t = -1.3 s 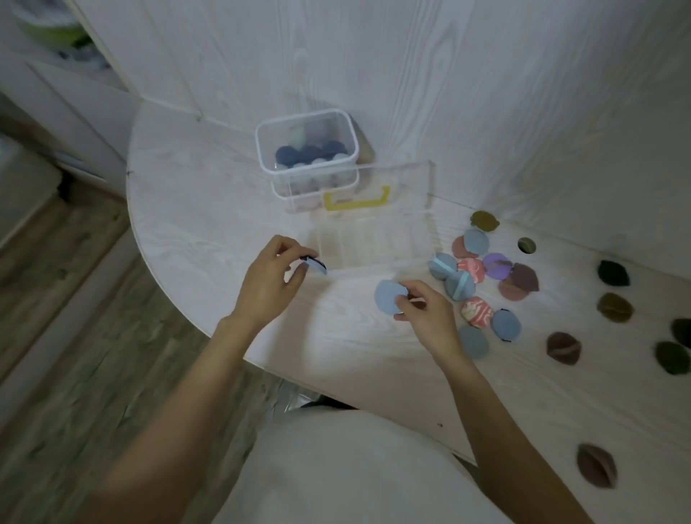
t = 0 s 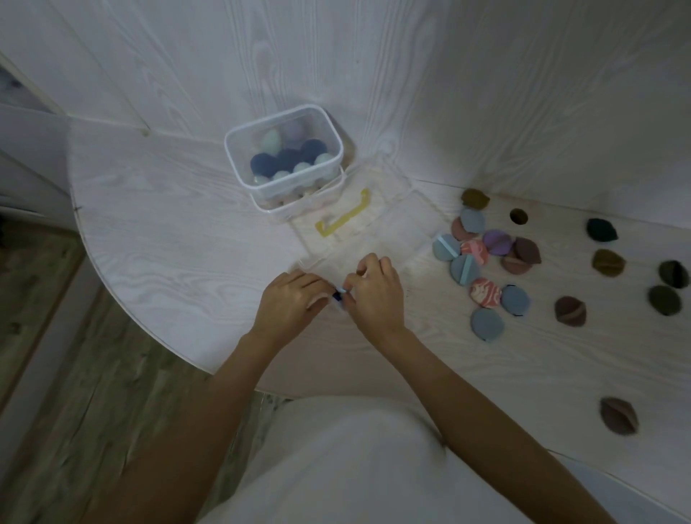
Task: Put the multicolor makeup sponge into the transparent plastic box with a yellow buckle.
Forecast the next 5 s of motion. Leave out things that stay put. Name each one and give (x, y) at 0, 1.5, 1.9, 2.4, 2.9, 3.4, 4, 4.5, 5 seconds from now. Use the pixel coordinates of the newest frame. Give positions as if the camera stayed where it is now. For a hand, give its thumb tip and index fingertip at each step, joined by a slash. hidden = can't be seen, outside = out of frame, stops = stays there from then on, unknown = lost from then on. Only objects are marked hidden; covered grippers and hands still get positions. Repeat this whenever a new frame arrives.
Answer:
blue puff with navy strap: (336, 296) (370, 316) (367, 315) (370, 316) (373, 315) (377, 314) stops
light blue puff: (342, 291) hidden hidden hidden (388, 311) stops
grey-blue puff: (487, 323) (368, 301) (372, 304) (376, 308) stops
blue puff with pale ribbon: (465, 269) (465, 269) (465, 269) (464, 270) (388, 283) (367, 305) (362, 301) hidden hidden
left hand: (326, 298)/(331, 292) (366, 318)/(358, 312) (367, 314)/(356, 304) (370, 312)/(359, 311) (363, 314)/(361, 310) (357, 309)/(356, 307) (351, 298)/(350, 297) (355, 303)/(354, 300) (421, 265)/(419, 260)
right hand: (348, 294)/(353, 294) (374, 311)/(377, 302) (371, 307)/(371, 309) (469, 271)/(480, 254) (393, 292)/(395, 279) (376, 305)/(380, 302) (376, 288)/(376, 295) (374, 298)/(375, 311) (423, 281)/(420, 280)

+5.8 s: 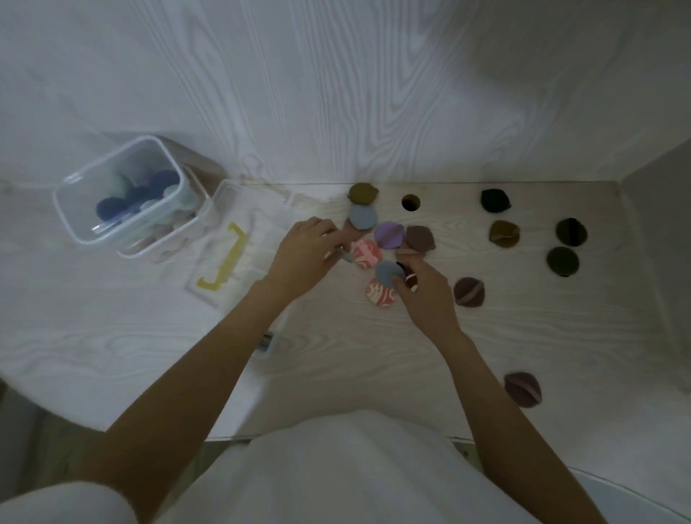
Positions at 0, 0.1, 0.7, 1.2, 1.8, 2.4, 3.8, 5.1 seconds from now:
blue puff with pale ribbon: (342, 253) (318, 266) (251, 328) hidden hidden hidden hidden (287, 329)
blue puff with navy strap: (389, 274) (369, 275) (272, 304) (254, 320) (265, 313) (266, 314) hidden (287, 323)
pale blue puff: (362, 216) (362, 216) (362, 216) (362, 216) (356, 213) (353, 239) (269, 311) (291, 317)
brown puff: (420, 239) (420, 239) (420, 239) (420, 239) (420, 239) (420, 239) (420, 239) (508, 265)
left hand: (335, 256)/(340, 248) (311, 265)/(315, 260) (245, 324)/(255, 322) (248, 327)/(251, 316) (261, 317)/(262, 309) (260, 318)/(263, 311) (253, 310)/(258, 304) (461, 278)/(462, 252)
right hand: (393, 276)/(397, 263) (375, 278)/(377, 263) (284, 301)/(287, 293) (265, 319)/(267, 319) (347, 223)/(348, 223) (359, 242)/(356, 237) (286, 304)/(282, 301) (527, 270)/(523, 272)

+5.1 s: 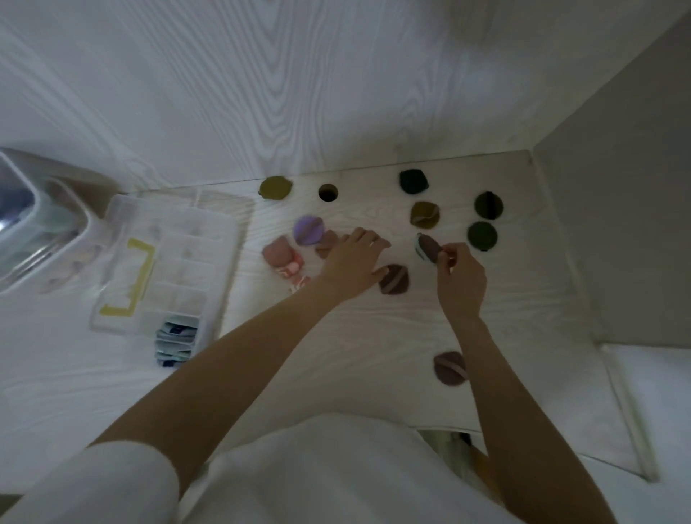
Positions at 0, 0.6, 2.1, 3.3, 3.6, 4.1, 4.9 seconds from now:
brown puff: (430, 248) (331, 293) (226, 322) (290, 331) (272, 337) hidden hidden
brown puff with ribbon: (393, 279) (243, 287) (222, 326) (288, 336) hidden hidden hidden
brown puff with ribbon: (450, 368) (450, 368) (450, 368) (281, 309) (267, 330) (261, 327) (272, 336)
left hand: (385, 268)/(385, 241) (232, 282)/(237, 273) (211, 327)/(215, 325) (275, 339)/(274, 338) (264, 348)/(266, 345) (254, 345)/(255, 347) (256, 340)/(258, 333)
right hand: (446, 252)/(445, 254) (343, 301)/(342, 294) (236, 318)/(238, 317) (288, 306)/(279, 290) (281, 327)/(277, 327) (279, 326)/(279, 332) (280, 333)/(269, 332)

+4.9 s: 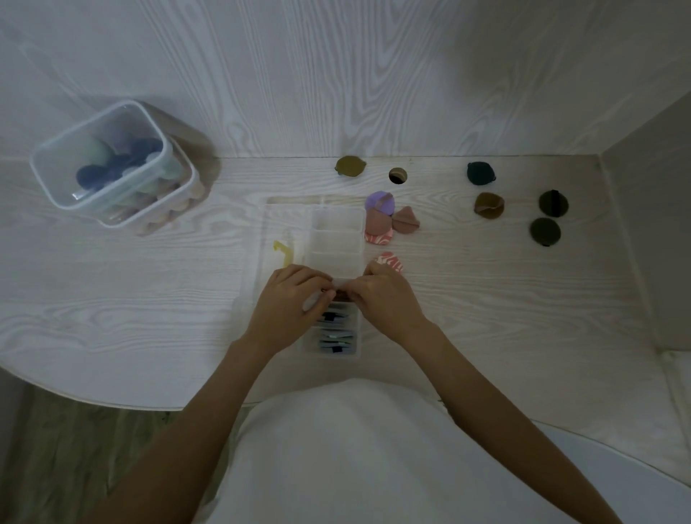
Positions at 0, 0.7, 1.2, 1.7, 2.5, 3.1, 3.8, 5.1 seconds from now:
dusty pink puff: (378, 221) (358, 232) (338, 243) (340, 278) (341, 284) stops
dusty pink puff with ribbon: (405, 220) (399, 224) (408, 263) (372, 244) (341, 277) (340, 277) hidden hidden
red and white marbled puff: (389, 263) (389, 263) (389, 263) (389, 263) (382, 262) (367, 254) (335, 273) hidden
pink marbled puff: (379, 237) (379, 237) (379, 237) (379, 237) (379, 237) (379, 237) (379, 237) (331, 270)
left hand: (333, 290)/(332, 287) (392, 225)/(391, 198) (347, 240)/(354, 232) (336, 279)/(341, 273) (329, 276)/(336, 273) (327, 277)/(330, 275) (325, 283)/(327, 268) (326, 280)/(330, 280)
right hand: (349, 291)/(339, 289) (403, 223)/(403, 220) (415, 260)/(419, 257) (382, 247)/(384, 242) (370, 256)/(368, 250) (374, 250)/(374, 245) (344, 267)/(340, 266) (356, 278)/(355, 283)

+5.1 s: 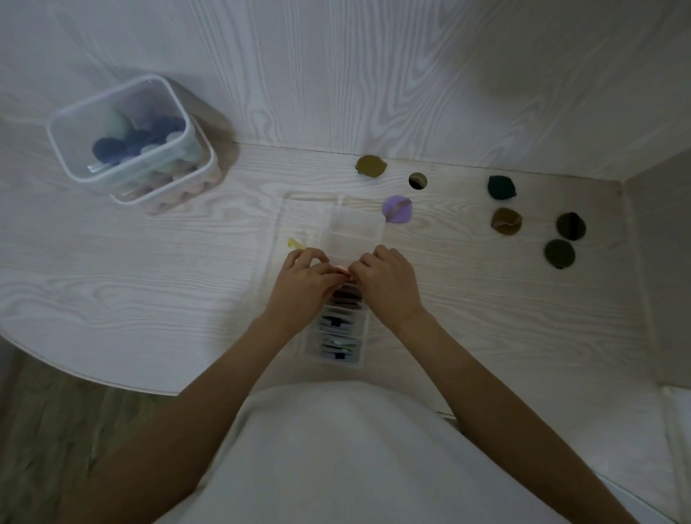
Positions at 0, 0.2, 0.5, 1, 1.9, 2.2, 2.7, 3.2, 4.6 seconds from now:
pink marbled puff: (340, 269) (341, 271) (346, 274) (346, 271) (356, 273) stops
olive yellow puff: (370, 165) (370, 165) (370, 165) (370, 165) (370, 165) (377, 172) (351, 211) (350, 255) (442, 285)
purple puff: (396, 210) (396, 210) (396, 210) (396, 210) (393, 209) (405, 227) (412, 276) (420, 262) (364, 265)
left hand: (337, 281)/(340, 281) (337, 281)/(342, 281) (339, 281)/(341, 282) (340, 280)/(343, 277) (361, 171)/(356, 157) (374, 173)/(363, 158) (341, 212)/(350, 198) (348, 252)/(357, 250) (356, 265)/(358, 262)
right hand: (366, 281)/(366, 287) (368, 288)/(364, 290) (366, 272)/(365, 277) (356, 268)/(355, 270) (399, 211)/(393, 192) (403, 227)/(403, 218) (405, 280)/(412, 261) (426, 264)/(428, 253) (376, 262)/(376, 260)

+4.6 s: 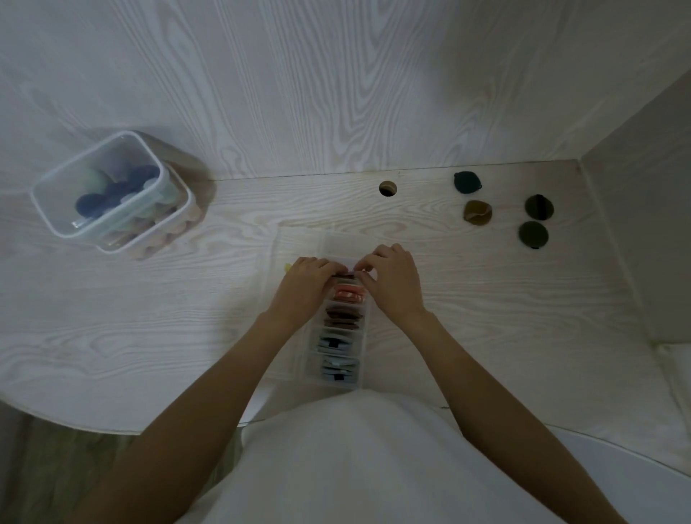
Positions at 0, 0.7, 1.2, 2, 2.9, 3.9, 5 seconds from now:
purple puff: (348, 274) (436, 270) (455, 278) (453, 282) (451, 277) stops
olive yellow puff with ribbon: (477, 213) (477, 211) (492, 238) (446, 275) (454, 269) stops
dark teal puff: (466, 183) (466, 183) (466, 183) (466, 183) (469, 181) (460, 239) (449, 257)
dark green round puff: (533, 234) (533, 234) (533, 234) (533, 234) (529, 234) (497, 233) (451, 251)
left hand: (338, 275)/(341, 273) (423, 270)/(425, 266) (446, 276)/(444, 275) (444, 283)/(450, 277) (473, 190)/(469, 167) (452, 243)/(463, 233) (438, 263)/(439, 254)
right hand: (358, 269)/(358, 268) (477, 215)/(468, 218) (496, 246)/(501, 242) (464, 272)/(460, 278) (534, 238)/(531, 226) (504, 240)/(514, 222) (461, 252)/(457, 250)

